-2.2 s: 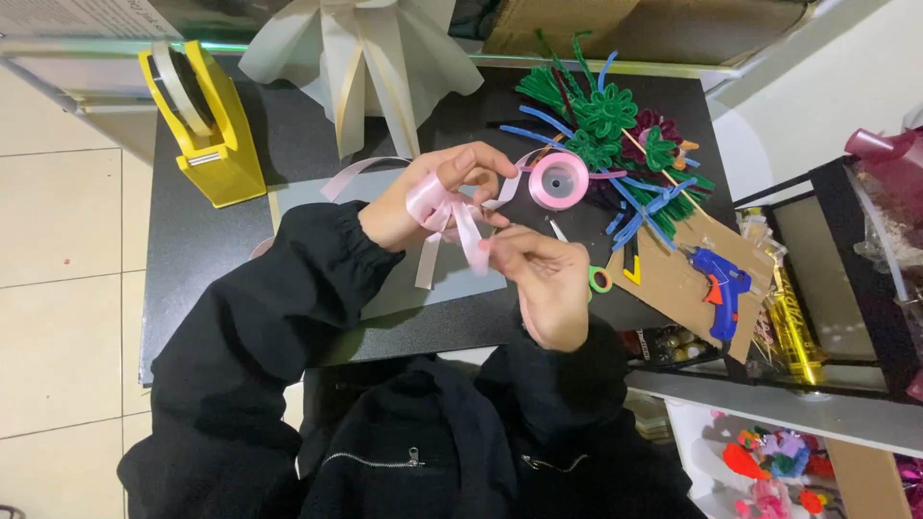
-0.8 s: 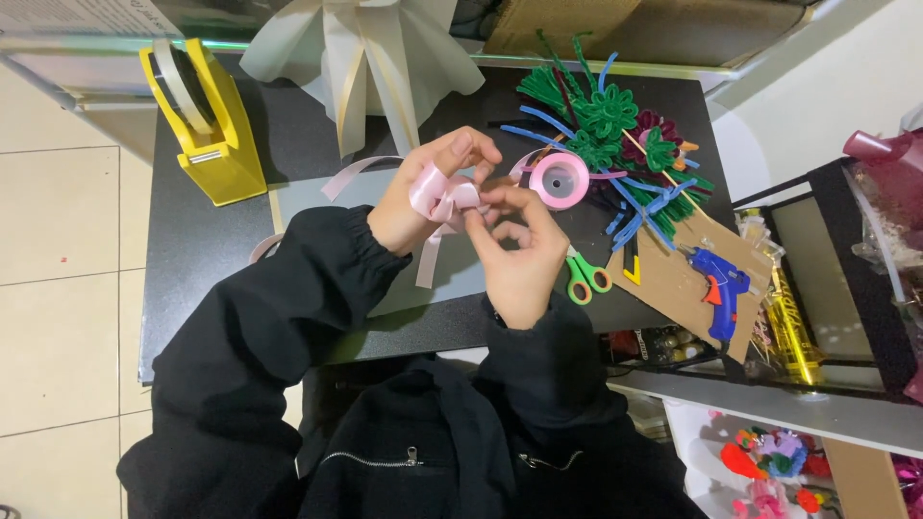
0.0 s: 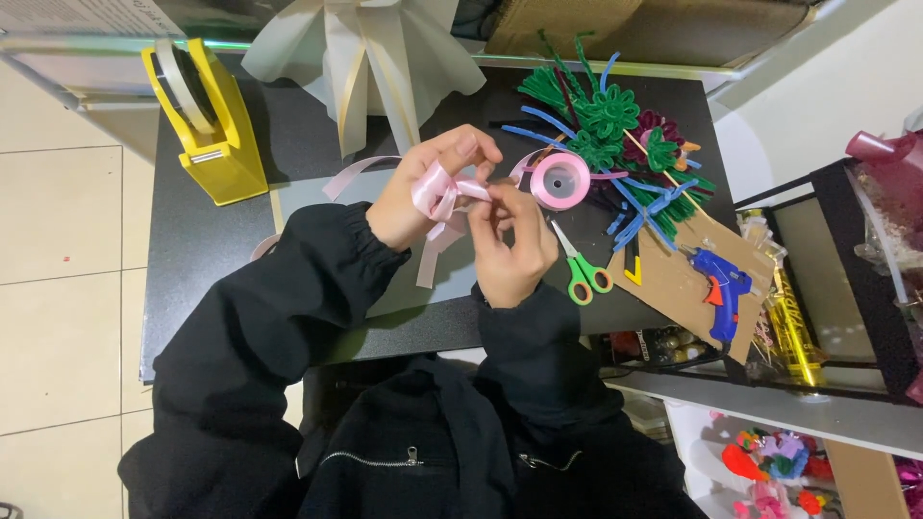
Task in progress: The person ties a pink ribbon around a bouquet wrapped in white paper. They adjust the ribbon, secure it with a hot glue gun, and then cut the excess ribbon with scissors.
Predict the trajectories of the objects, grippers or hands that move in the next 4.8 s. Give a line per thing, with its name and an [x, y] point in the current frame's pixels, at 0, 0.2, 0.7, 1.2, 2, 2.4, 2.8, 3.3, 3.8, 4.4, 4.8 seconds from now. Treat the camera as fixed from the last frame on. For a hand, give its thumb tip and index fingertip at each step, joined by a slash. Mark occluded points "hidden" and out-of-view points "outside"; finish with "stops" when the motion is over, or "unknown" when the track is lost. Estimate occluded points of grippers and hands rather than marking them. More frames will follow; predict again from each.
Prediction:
long pink satin ribbon: [444, 195] [438, 195] [441, 196] [449, 199] [456, 204] [460, 209] [459, 204] [460, 205] [460, 197] stops
left hand: [477, 133]/[503, 157] [476, 138]/[500, 159] [478, 143]/[507, 163] [484, 142]/[512, 169] [489, 155]/[512, 178] [497, 161]/[516, 182] [494, 158]/[511, 177] [495, 158]/[511, 179] [492, 157]/[506, 181] [489, 146]/[500, 170] [495, 153]/[503, 178]
right hand: [496, 191]/[493, 186] [492, 184]/[491, 181] [496, 179]/[501, 179] [493, 194]/[485, 206] [490, 204]/[492, 205] [500, 205]/[497, 204] [481, 221]/[482, 203] [494, 206]/[491, 209] [490, 207]/[494, 205] [472, 210]/[486, 194] [483, 207]/[488, 207]

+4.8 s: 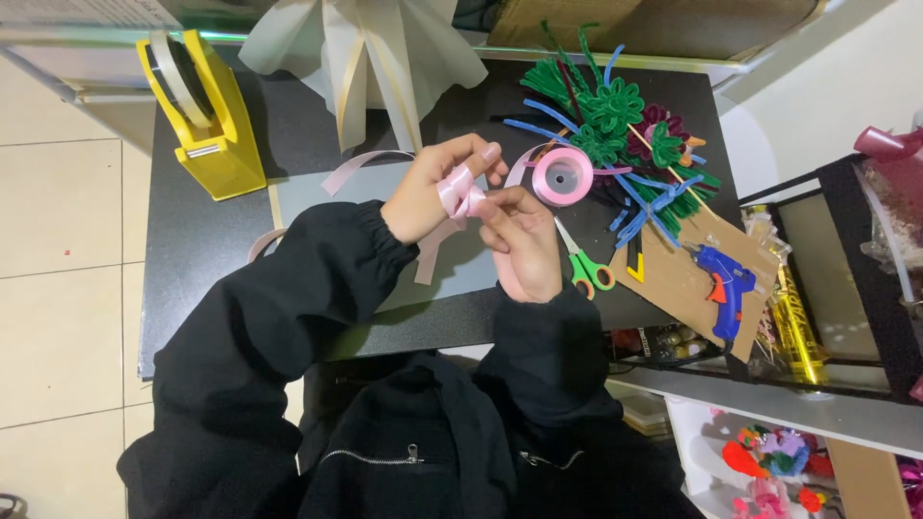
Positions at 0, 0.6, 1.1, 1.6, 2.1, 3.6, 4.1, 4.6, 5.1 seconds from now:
long pink satin ribbon: [460, 193] [454, 192] [441, 200] [444, 217] [445, 221] [442, 208] [438, 217] [410, 213] [421, 249]
left hand: [497, 149]/[504, 173] [490, 140]/[505, 170] [474, 145]/[483, 160] [464, 162]/[488, 178] [478, 162]/[487, 186] [481, 157]/[495, 163] [454, 177]/[467, 166] [428, 183]/[441, 177] [454, 273]/[452, 178]
right hand: [484, 203]/[489, 203] [458, 214]/[461, 207] [444, 262]/[436, 260] [434, 299]/[432, 301] [423, 317]/[423, 320] [432, 298]/[427, 299] [497, 198]/[495, 186] [453, 180]/[456, 187] [462, 203]/[430, 213]

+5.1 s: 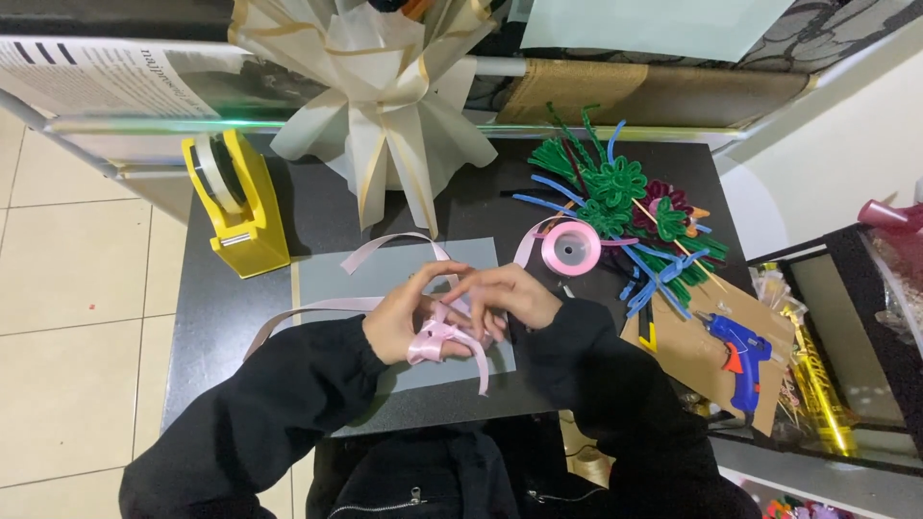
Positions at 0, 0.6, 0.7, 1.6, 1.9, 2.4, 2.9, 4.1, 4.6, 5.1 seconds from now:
long pink satin ribbon: [437, 334] [441, 326] [437, 315] [434, 310] [488, 271] [656, 256] [491, 358] [459, 312] [460, 315] [466, 319]
left hand: [469, 359]/[467, 266] [470, 343]/[466, 263] [464, 324]/[462, 255] [441, 291]/[440, 246] [414, 242]/[425, 241] [418, 260]/[428, 270] [414, 346]/[444, 329] [443, 377]/[449, 369] [444, 374]/[441, 370] [449, 389]/[457, 381]
right hand: [476, 291]/[446, 298] [458, 298]/[455, 312] [486, 268]/[466, 276] [431, 311]/[442, 302] [554, 216]/[535, 213] [767, 240]/[814, 221] [520, 388]/[505, 384] outside [600, 507]/outside outside/[563, 438]

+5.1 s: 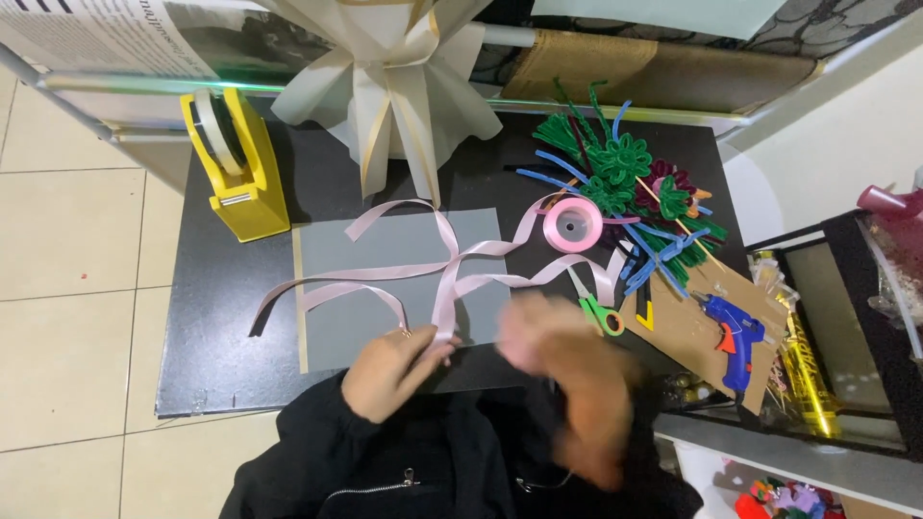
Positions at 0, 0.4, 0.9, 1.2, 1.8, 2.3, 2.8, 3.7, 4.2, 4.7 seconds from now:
long pink satin ribbon: [464, 285] [529, 337] [536, 283] [481, 364] [412, 104] [411, 109] [435, 169] [679, 304] [710, 259] hidden
bouquet wrapped in white paper: [387, 63] [387, 63] [387, 63] [387, 63] [387, 63] [387, 63] [387, 63] [393, 69] [419, 104] [468, 221]
left hand: [446, 354]/[454, 347] [431, 391]/[445, 375] [430, 364]/[437, 304] [458, 373]/[457, 385] [325, 99]/[324, 124] [305, 99]/[318, 97] [332, 169]/[344, 176] [398, 77]/[348, 44] [426, 108]/[410, 48] [457, 235]/[450, 162]
right hand: [596, 477]/[563, 389] [615, 324]/[598, 341] [545, 325]/[523, 323] [489, 359]/[479, 363] [483, 101]/[484, 92] [494, 118]/[486, 112] [538, 175]/[526, 168] [740, 303]/[716, 312] [733, 245]/[721, 245] [582, 135]/[579, 110]

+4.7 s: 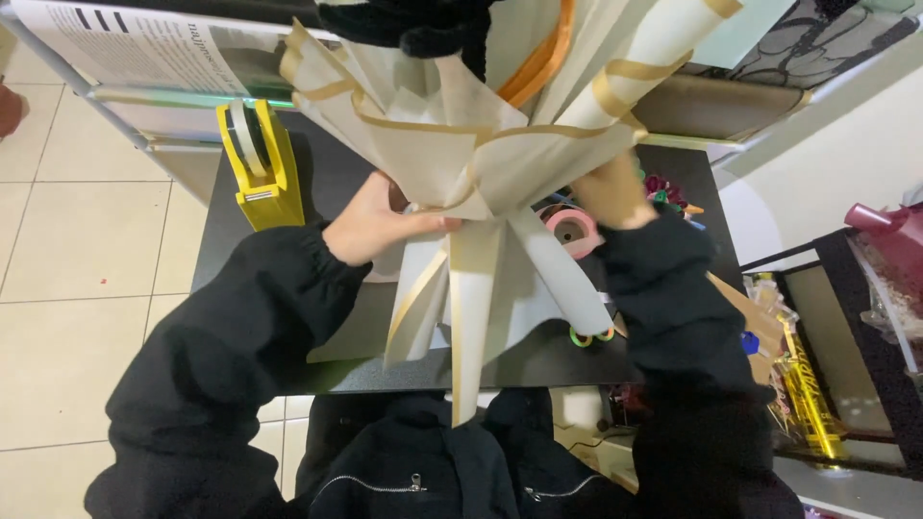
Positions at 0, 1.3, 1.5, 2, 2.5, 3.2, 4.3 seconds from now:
long pink satin ribbon: hidden [552, 246] [536, 242] [502, 250] [506, 250] [511, 236] [571, 190]
bouquet wrapped in white paper: [469, 213] [466, 223] [458, 225] [452, 229] [493, 217] stops
left hand: [458, 224]/[453, 160] [467, 238]/[450, 180] [461, 238]/[438, 186] [457, 235]/[428, 234] [397, 216]/[393, 229] [323, 169]/[307, 158] [335, 88]/[330, 51]
right hand: [574, 142]/[571, 119] [519, 219]/[512, 218] [523, 233]/[521, 232] [509, 252]/[507, 248] [528, 252]/[519, 240] [550, 241]/[539, 233] [675, 139]/[675, 118]

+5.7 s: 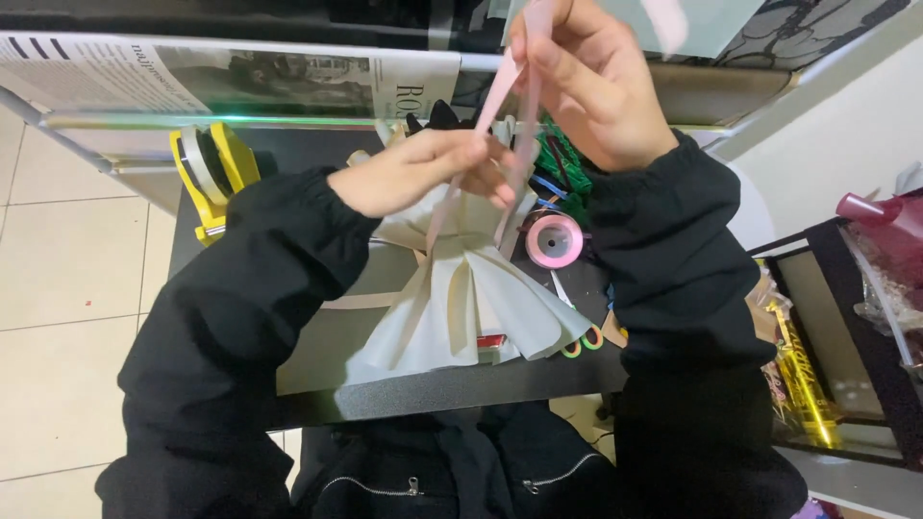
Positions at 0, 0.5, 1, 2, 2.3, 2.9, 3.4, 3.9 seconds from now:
long pink satin ribbon: [500, 94] [477, 56] [495, 89] [485, 106] [483, 97] [457, 203] stops
left hand: [481, 148]/[517, 170] [468, 52]/[477, 7] [511, 101]/[530, 106] [487, 119]/[479, 76] [480, 111]/[490, 99] [456, 208]/[451, 194] [445, 203]/[442, 190] [437, 206]/[441, 211]

